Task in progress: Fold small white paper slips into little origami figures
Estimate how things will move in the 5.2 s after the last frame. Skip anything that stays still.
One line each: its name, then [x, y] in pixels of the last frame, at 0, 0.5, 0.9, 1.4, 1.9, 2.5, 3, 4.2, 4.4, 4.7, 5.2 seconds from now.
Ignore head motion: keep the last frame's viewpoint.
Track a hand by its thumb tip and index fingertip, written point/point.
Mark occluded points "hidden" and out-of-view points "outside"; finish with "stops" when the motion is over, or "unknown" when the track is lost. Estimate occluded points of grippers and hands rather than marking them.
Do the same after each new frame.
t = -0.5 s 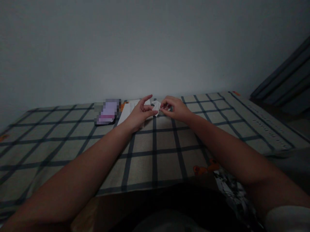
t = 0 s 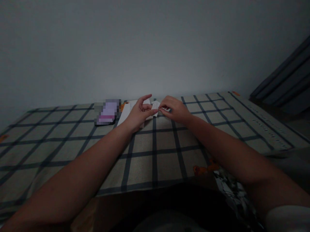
left hand: [158, 112]/[152, 96] [156, 107]/[146, 93] [156, 107]/[148, 93] [159, 111]/[151, 94] [158, 111]/[150, 95] [159, 115]/[150, 92] [155, 108]/[150, 106] [156, 107]/[155, 110] [157, 108]/[155, 112] [156, 109]/[153, 113] [158, 109]/[156, 113]
right hand: [160, 110]/[160, 111] [159, 110]/[158, 112] [160, 108]/[160, 108] [160, 110]/[161, 111] [160, 110]/[161, 111] [159, 107]/[159, 108] [160, 104]/[161, 107] [161, 104]/[162, 105] [162, 102]/[164, 104] [158, 107]/[159, 109] [159, 107]/[160, 110]

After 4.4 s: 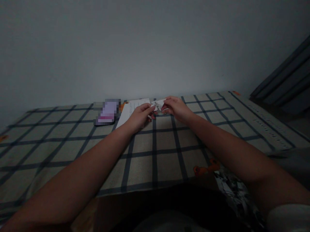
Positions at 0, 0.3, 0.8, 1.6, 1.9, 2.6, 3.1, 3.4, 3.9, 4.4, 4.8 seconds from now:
left hand: [157, 108]/[155, 112] [156, 109]/[153, 113] [158, 109]/[156, 113] [152, 105]/[149, 109] [150, 101]/[150, 105] [153, 106]/[152, 108] [155, 107]/[154, 107] [157, 107]/[157, 107] [155, 105]/[155, 109] [157, 107]/[154, 111] [157, 107]/[151, 112]
right hand: [162, 102]/[164, 103] [158, 107]/[159, 108] [159, 107]/[160, 110] [164, 102]/[164, 103] [164, 99]/[164, 102] [161, 102]/[160, 104] [161, 103]/[160, 104] [158, 106]/[159, 108] [156, 110]/[157, 111] [156, 112]/[158, 115] [156, 113]/[160, 116]

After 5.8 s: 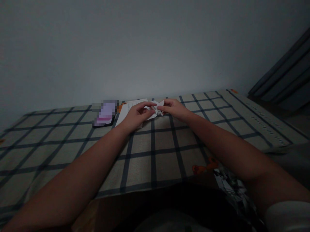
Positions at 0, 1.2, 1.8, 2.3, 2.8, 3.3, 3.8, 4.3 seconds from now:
small white origami figure: [156, 110] [156, 111] [156, 106] [156, 107] [156, 104] stops
left hand: [156, 112]/[156, 106] [155, 108]/[152, 109] [155, 109]/[151, 112] [155, 111]/[152, 114] [151, 105]/[150, 108] [147, 103]/[147, 104] [148, 106]/[149, 101] [147, 106]/[150, 107]
right hand: [157, 108]/[157, 108] [157, 110]/[159, 111] [160, 100]/[160, 103] [161, 101]/[161, 99] [163, 101]/[162, 97] [164, 100]/[163, 97] [167, 102]/[165, 98] [167, 101]/[164, 98]

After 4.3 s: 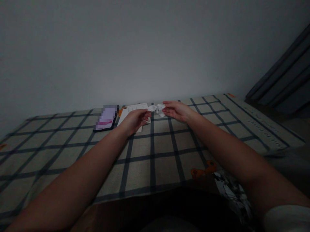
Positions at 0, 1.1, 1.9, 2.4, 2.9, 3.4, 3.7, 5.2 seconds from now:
small white origami figure: [156, 108] [156, 109] [174, 104] [171, 104] [170, 104] [168, 107] stops
stack of white paper slips: [131, 111] [131, 111] [131, 111] [131, 111] [131, 111] [131, 111] [131, 111] [141, 125]
left hand: [147, 110]/[149, 112] [148, 110]/[148, 112] [146, 109]/[149, 110] [146, 109]/[149, 110] [153, 119]/[153, 114] [134, 105]/[135, 102] [133, 104]/[134, 103] [143, 118]/[136, 113]
right hand: [166, 106]/[164, 102] [166, 106]/[164, 103] [182, 101]/[180, 100] [175, 101]/[175, 102] [173, 107]/[171, 105] [148, 123]/[147, 120] [144, 124]/[144, 123] [140, 115]/[146, 116]

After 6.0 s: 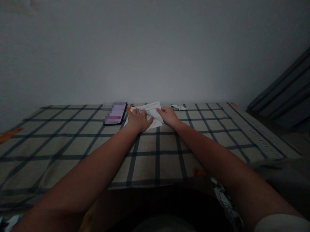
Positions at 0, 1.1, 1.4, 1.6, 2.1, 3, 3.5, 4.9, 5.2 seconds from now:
printed white paper slip: [151, 111] [158, 106] [160, 105] [159, 104] [156, 105] [169, 101] [147, 102] [151, 105] [152, 104]
stack of white paper slips: [149, 122] [149, 119] [148, 119] [148, 118] [145, 118] [142, 116] [149, 122] stops
left hand: [153, 118]/[143, 112] [154, 118]/[143, 112] [153, 118]/[142, 112] [153, 118]/[142, 112] [153, 117]/[147, 110] [151, 117]/[144, 109] [138, 94]/[150, 94] [153, 107]/[153, 102] [155, 109]/[154, 103]
right hand: [157, 109]/[159, 115] [166, 102]/[165, 109] [169, 100]/[169, 107] [167, 101]/[168, 108] [163, 102]/[163, 108] [174, 95]/[171, 103] [157, 115]/[152, 113] [160, 106]/[160, 106] [160, 106]/[160, 106]

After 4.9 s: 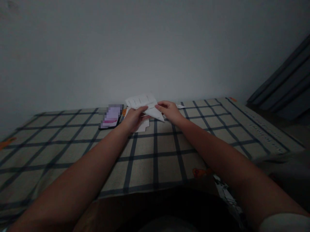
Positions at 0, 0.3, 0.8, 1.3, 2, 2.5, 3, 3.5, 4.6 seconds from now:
left hand: [148, 108]/[148, 102] [150, 110]/[149, 104] [149, 110]/[148, 103] [149, 110]/[148, 104] [148, 108]/[148, 106] [145, 104]/[146, 106] [142, 102]/[143, 104] [138, 102]/[139, 102] [151, 110]/[150, 112]

